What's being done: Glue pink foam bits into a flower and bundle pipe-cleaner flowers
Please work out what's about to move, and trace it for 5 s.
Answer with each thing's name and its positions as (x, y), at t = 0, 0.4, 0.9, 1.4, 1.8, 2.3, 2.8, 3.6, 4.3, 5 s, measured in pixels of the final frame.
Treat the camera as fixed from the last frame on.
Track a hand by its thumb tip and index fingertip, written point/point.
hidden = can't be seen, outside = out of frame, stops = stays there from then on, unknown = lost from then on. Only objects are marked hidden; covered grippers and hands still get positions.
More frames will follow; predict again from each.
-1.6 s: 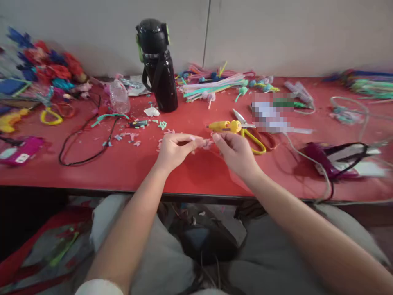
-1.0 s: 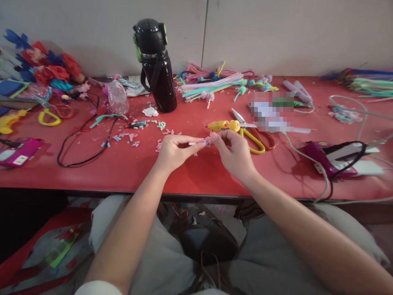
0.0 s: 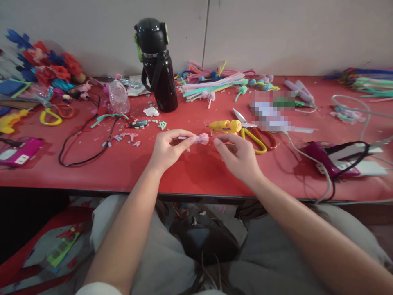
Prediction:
pink foam flower on a pipe-cleaner stem: (203, 138) (191, 136) (198, 137) (204, 145) (206, 147) (206, 146) (192, 140) (186, 140) stops
yellow hot glue gun: (227, 126) (227, 126) (227, 126) (227, 126) (227, 126) (227, 126) (228, 128) (221, 141) stops
left hand: (199, 139)/(197, 139) (189, 139)/(185, 135) (192, 139)/(191, 135) (197, 143)/(199, 143) (198, 146)/(202, 146) (200, 145)/(201, 144) (191, 133)/(188, 139) (183, 130)/(184, 129) stops
right hand: (216, 140)/(214, 145) (212, 149)/(211, 152) (213, 149)/(213, 147) (209, 148)/(212, 149) (208, 148)/(212, 152) (212, 148)/(213, 153) (222, 142)/(236, 139) (208, 147)/(215, 156) (206, 149)/(211, 155) (206, 149)/(205, 148)

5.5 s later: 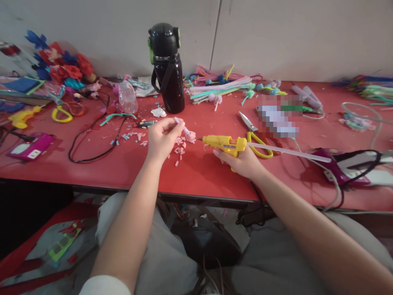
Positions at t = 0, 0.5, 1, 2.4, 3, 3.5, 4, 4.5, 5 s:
pink foam flower on a pipe-cleaner stem: (189, 135) (183, 131) (176, 127) (196, 150) (212, 161) (208, 162) (206, 161) (208, 145) (208, 147)
yellow hot glue gun: (227, 144) (238, 129) stops
small pink foam bit: hidden hidden hidden (206, 140) (215, 146) stops
left hand: (186, 123)/(183, 124) (180, 120)/(176, 121) (172, 114)/(168, 116) (201, 138)/(198, 138) (218, 149)/(212, 152) (220, 149)/(210, 153) (219, 147)/(210, 152) (210, 133)/(205, 139) (211, 137)/(207, 140)
right hand: (213, 150)/(215, 154) (231, 141)/(238, 141) (230, 158)/(238, 165) (206, 142)/(201, 136) (216, 146)/(219, 149) (213, 145)/(217, 152) stops

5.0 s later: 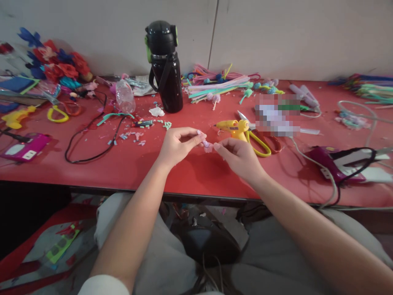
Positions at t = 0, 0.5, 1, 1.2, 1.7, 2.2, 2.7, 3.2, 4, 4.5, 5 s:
pink foam flower on a pipe-cleaner stem: (207, 146) (207, 143) (209, 145) (209, 145) (210, 147) (209, 146) (209, 147) (199, 141) (191, 139) stops
yellow hot glue gun: (236, 127) (236, 127) (236, 127) (236, 127) (236, 127) (236, 127) (236, 127) (236, 127) (232, 133) (227, 142) (226, 143)
left hand: (210, 136)/(205, 139) (207, 132)/(203, 136) (207, 133)/(203, 134) (209, 135)/(205, 136) (211, 137)/(207, 139) (210, 134)/(206, 139) (209, 136)/(205, 137) (198, 128)/(194, 126) (189, 128)/(188, 128) stops
right hand: (214, 144)/(216, 153) (215, 143)/(222, 153) (214, 146)/(212, 147) (212, 147)/(212, 147) (211, 148)/(213, 150) (216, 148)/(215, 149) (211, 148)/(213, 151) (223, 145)/(239, 161) (222, 143)/(223, 144) (214, 149)/(217, 152) (214, 149)/(214, 149)

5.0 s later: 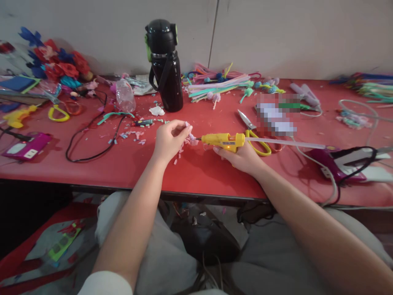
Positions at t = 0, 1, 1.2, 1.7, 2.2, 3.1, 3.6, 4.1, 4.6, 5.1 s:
pink foam flower on a pipe-cleaner stem: (192, 139) (192, 138) (191, 136) (182, 129) (180, 131) (178, 131) (201, 142) (200, 140) (206, 144) (208, 148)
yellow hot glue gun: (225, 142) (225, 141) (225, 141) (237, 125) stops
small pink foam bit: hidden hidden hidden hidden hidden (196, 144) (215, 147) (214, 150) (215, 145) (212, 147)
left hand: (192, 128)/(189, 129) (190, 127)/(188, 129) (188, 126)/(186, 128) (176, 119)/(173, 120) (176, 120)/(175, 120) (176, 120)/(175, 121) (201, 128)/(197, 129) (199, 126)/(195, 129) (207, 130)/(202, 134) (211, 135)/(204, 137)
right hand: (214, 148)/(214, 148) (213, 148)/(213, 149) (214, 148)/(213, 150) (229, 137)/(235, 134) (240, 148)/(262, 148) (198, 147)/(199, 146) (216, 149)/(217, 151) (218, 151)/(212, 148) (219, 142)/(219, 147) (216, 143)/(214, 148)

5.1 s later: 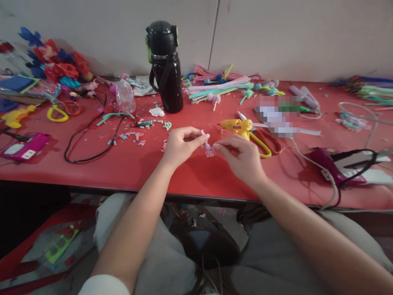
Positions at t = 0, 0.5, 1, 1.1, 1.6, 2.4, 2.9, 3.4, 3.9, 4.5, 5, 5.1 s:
pink foam flower on a pipe-cleaner stem: (209, 150) (206, 148) (209, 143) (209, 143) (210, 145) (210, 147) (210, 147) (209, 148) (210, 149) (201, 143) (197, 144) (193, 143)
yellow hot glue gun: (239, 126) (239, 126) (239, 126) (239, 126) (239, 126) (239, 126) (239, 126) (239, 126) (239, 126) (239, 126) (231, 126) (228, 128)
left hand: (211, 136)/(205, 139) (210, 133)/(203, 137) (208, 132)/(203, 134) (209, 133)/(204, 135) (212, 134)/(206, 136) (214, 139)/(209, 139) (212, 138)/(208, 138) (212, 138)/(209, 137) (214, 140)/(210, 139) (202, 129)/(198, 133) (200, 130)/(195, 134) (197, 129)/(192, 132)
right hand: (217, 145)/(214, 150) (215, 150)/(208, 151) (218, 144)/(218, 149) (217, 144)/(218, 147) (213, 150)/(213, 147) (211, 149)/(212, 149) (213, 149)/(213, 149) (209, 150)/(212, 150) (210, 153)/(212, 152) (229, 150)/(237, 159) (225, 139)/(234, 141) (223, 140)/(225, 138)

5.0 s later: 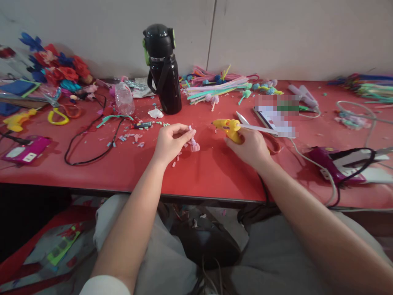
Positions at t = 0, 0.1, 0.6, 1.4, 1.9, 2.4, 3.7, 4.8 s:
pink foam flower on a pipe-cleaner stem: (195, 145) (191, 144) (188, 142) (189, 142) (188, 141) (176, 134) (172, 132) (190, 140)
yellow hot glue gun: (229, 127) (226, 129) (221, 144) (220, 145) (218, 146) (229, 128) stops
left hand: (197, 131)/(193, 135) (195, 130)/(189, 133) (190, 129)/(186, 132) (189, 129)/(186, 132) (187, 127)/(185, 130) (172, 121)/(169, 124) (166, 116)/(165, 120) (188, 126)/(186, 130)
right hand: (223, 139)/(232, 141) (221, 141)/(223, 139) (208, 150)/(211, 153) (208, 151)/(206, 151) (207, 153)/(206, 152) (223, 142)/(230, 140) (173, 152)/(171, 154) (210, 159)/(200, 157)

